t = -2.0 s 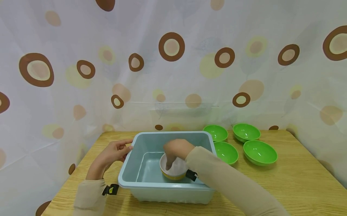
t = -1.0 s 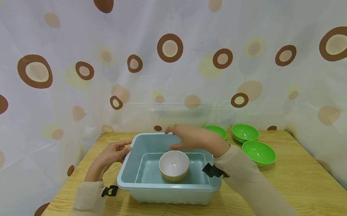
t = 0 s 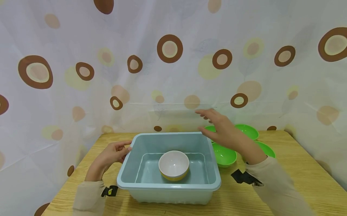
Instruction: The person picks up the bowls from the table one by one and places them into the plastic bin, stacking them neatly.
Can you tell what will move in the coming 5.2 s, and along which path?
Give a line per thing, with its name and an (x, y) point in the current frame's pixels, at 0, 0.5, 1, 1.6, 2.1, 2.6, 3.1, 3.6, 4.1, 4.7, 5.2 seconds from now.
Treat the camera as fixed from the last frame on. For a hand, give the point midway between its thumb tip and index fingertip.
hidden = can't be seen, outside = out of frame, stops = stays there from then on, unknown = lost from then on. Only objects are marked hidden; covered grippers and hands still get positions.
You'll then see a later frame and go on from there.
green plastic bowl: (223, 155) (223, 155) (223, 155) (223, 155) (223, 155) (223, 155) (224, 154) (225, 155) (227, 154) (230, 150) (231, 148)
right hand: (200, 121) (212, 121) (217, 127) (218, 141) (217, 149) (217, 152) (216, 152) (216, 153) (219, 153) (221, 149) (223, 146)

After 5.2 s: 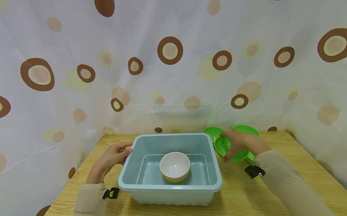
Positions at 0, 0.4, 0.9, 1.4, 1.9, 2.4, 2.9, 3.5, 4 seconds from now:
green plastic bowl: (232, 148) (233, 144) (232, 140) (230, 137) (226, 133) (219, 129) (205, 129) (189, 132) (176, 140)
right hand: (223, 146) (224, 142) (223, 137) (222, 135) (218, 132) (211, 128) (198, 128) (184, 131) (170, 140)

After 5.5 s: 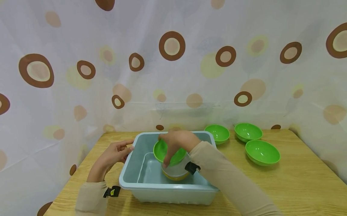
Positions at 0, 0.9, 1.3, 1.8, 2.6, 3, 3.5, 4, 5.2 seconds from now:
green plastic bowl: (170, 152) (173, 158) (174, 160) (175, 162) stops
right hand: (166, 151) (169, 156) (169, 155) (170, 157) (171, 157) (171, 156) (169, 152) (172, 144) (207, 127)

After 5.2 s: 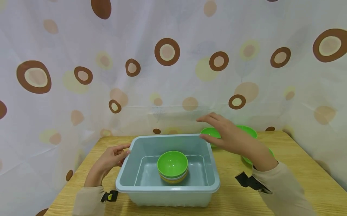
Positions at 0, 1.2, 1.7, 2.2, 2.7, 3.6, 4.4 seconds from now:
green plastic bowl: (255, 157) (255, 157) (255, 157) (255, 157) (256, 154) (256, 154) (255, 149)
right hand: (201, 129) (243, 126) (248, 134) (250, 145) (250, 148) (252, 149) (250, 145)

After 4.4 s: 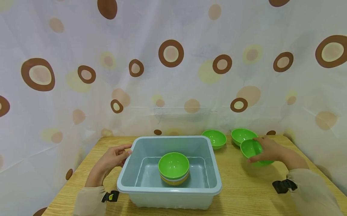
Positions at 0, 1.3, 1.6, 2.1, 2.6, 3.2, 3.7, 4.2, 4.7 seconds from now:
green plastic bowl: (258, 152) (234, 136) (229, 135) (217, 133) (204, 133) (187, 136) (178, 142) (173, 148) (171, 155)
right hand: (252, 149) (228, 134) (223, 134) (212, 132) (200, 132) (184, 136) (174, 141) (169, 147) (167, 152)

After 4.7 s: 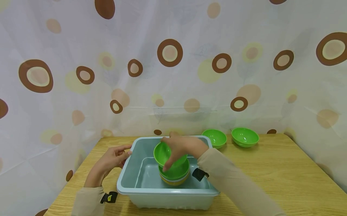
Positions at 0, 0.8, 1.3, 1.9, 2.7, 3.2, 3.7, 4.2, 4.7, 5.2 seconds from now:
green plastic bowl: (170, 155) (172, 162) (173, 165) stops
right hand: (166, 152) (167, 157) (169, 160) (170, 162) (169, 146) (185, 128) (205, 119) (213, 122) (215, 126) (214, 132)

